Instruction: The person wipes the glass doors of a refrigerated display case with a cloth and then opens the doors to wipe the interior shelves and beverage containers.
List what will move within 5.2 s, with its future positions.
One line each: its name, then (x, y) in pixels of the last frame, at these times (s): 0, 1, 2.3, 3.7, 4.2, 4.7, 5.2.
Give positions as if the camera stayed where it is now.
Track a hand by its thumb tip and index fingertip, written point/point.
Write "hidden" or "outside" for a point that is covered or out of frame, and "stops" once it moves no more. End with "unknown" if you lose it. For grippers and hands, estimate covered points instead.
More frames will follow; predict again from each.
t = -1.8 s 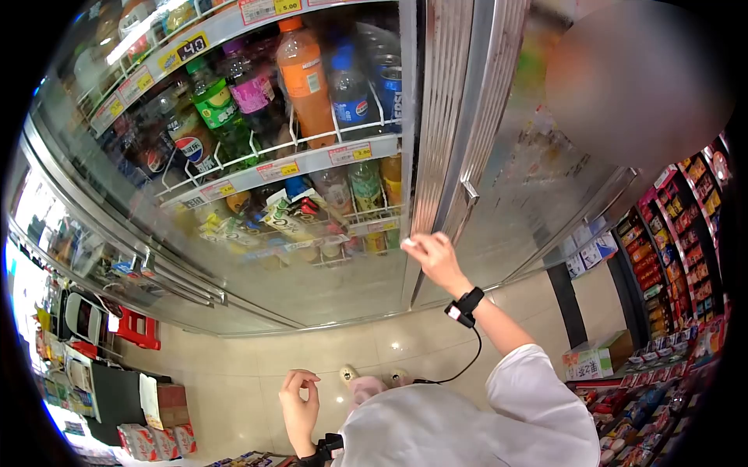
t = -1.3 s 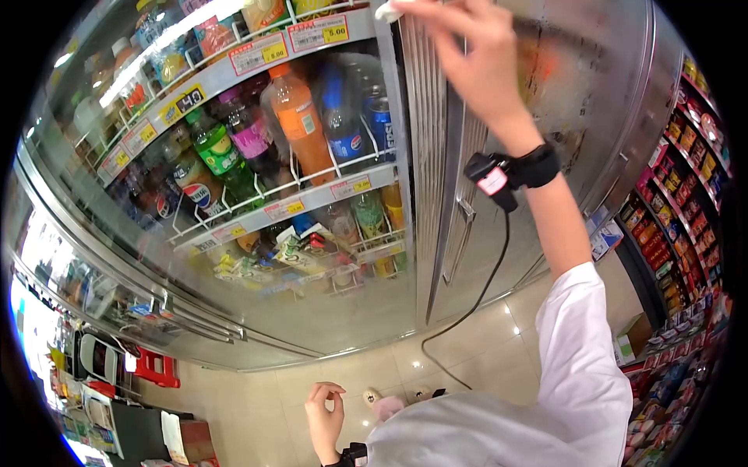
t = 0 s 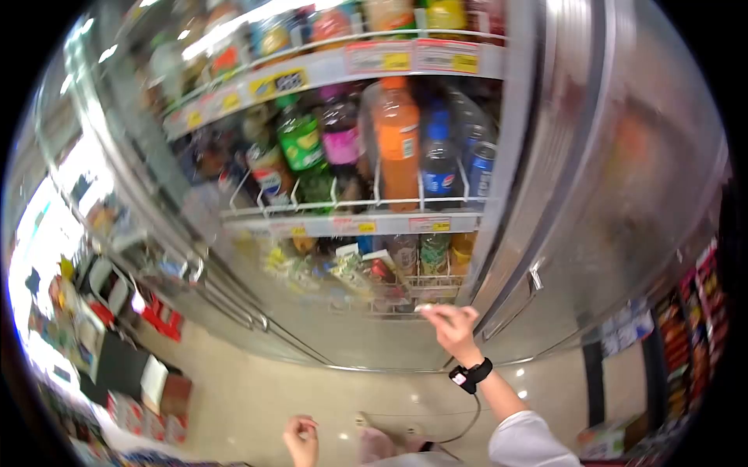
small white cloth: (422, 308) (212, 269) (306, 331) (308, 326) (317, 287) (347, 296) (386, 328)
left hand: (309, 425)/(313, 425) (214, 389)/(214, 387) (211, 395)/(210, 392) (218, 394)/(220, 392) (229, 395)/(228, 394) (267, 414)/(265, 413) (281, 427)/(285, 425)
right hand: (440, 321)/(428, 312) (231, 282)/(211, 269) (317, 342)/(307, 335) (323, 332)/(308, 324) (336, 303)/(316, 293) (366, 308)/(348, 299) (407, 334)/(394, 327)

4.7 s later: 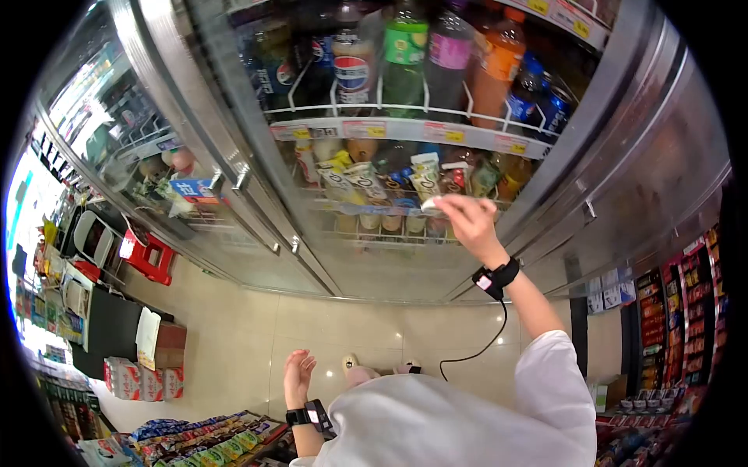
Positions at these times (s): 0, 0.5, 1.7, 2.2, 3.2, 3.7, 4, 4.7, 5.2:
small white cloth: (431, 204) (442, 246) (478, 263) (650, 201) (670, 224) (645, 166) (632, 166) (691, 210) (706, 172)
left hand: (302, 354)/(300, 353) (305, 367)/(309, 365) (347, 322)/(349, 321) (394, 300)/(397, 300) (497, 294)/(498, 293) (457, 313)/(454, 310) (454, 320)/(453, 316) (535, 304)/(532, 305) (506, 329)/(502, 326)
right hand: (449, 219)/(435, 207) (462, 254)/(451, 245) (486, 272)/(479, 263) (646, 209)/(654, 205) (669, 227)/(675, 224) (639, 188)/(650, 173) (623, 189)/(637, 172) (687, 215)/(693, 209) (698, 180)/(705, 173)

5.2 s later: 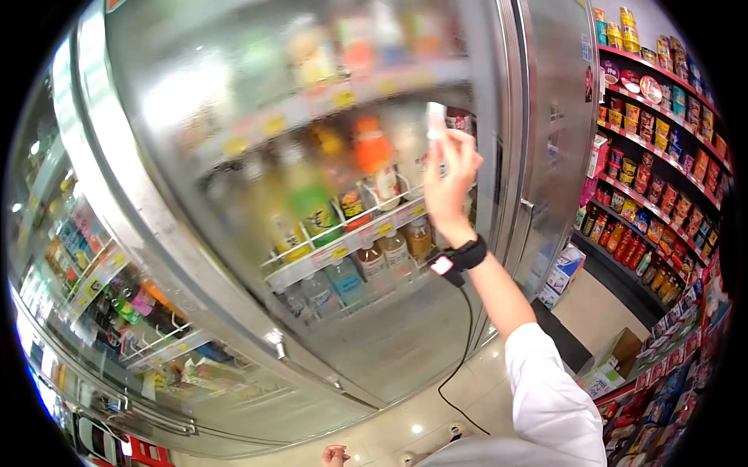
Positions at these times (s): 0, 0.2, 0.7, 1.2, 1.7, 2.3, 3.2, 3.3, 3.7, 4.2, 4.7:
small white cloth: (436, 119) (258, 206) (235, 239) (510, 121) (471, 66) (195, 229) (507, 64) (507, 63) (481, 25) (165, 122) (151, 183)
left hand: (339, 450)/(340, 447) (319, 465)/(320, 463) (325, 455)/(326, 454) (400, 411)/(400, 409) (376, 430)/(378, 429) (325, 459)/(327, 458) (396, 406)/(399, 405) (400, 404)/(403, 404) (373, 429)/(375, 426) outside outside
right hand: (431, 150)/(432, 125) (289, 239)/(265, 211) (270, 265)/(241, 241) (510, 138)/(511, 118) (466, 90)/(469, 68) (222, 261)/(195, 235) (509, 80)/(509, 61) (507, 81)/(507, 61) (476, 41)/(478, 20) (200, 147)/(161, 120) (189, 205)/(149, 185)

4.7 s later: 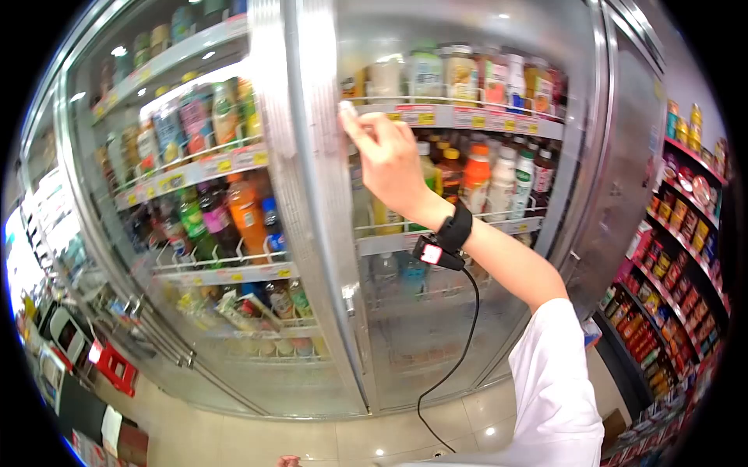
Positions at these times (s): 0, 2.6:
small white cloth: (347, 110) outside
left hand: (295, 457)/(296, 457) (295, 423)/(296, 422)
right hand: (369, 142)/(348, 110) (344, 39)/(337, 7)

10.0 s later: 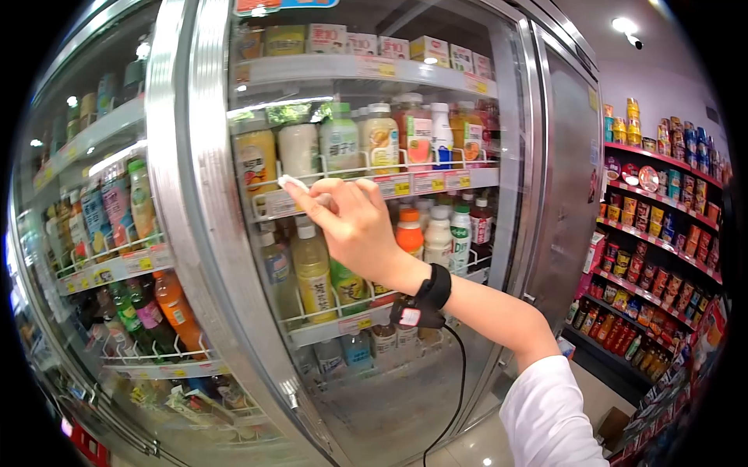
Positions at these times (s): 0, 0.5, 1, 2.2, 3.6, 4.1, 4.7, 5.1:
small white cloth: hidden hidden (510, 225) (355, 337) (352, 364) (309, 389) (479, 323) (495, 329)

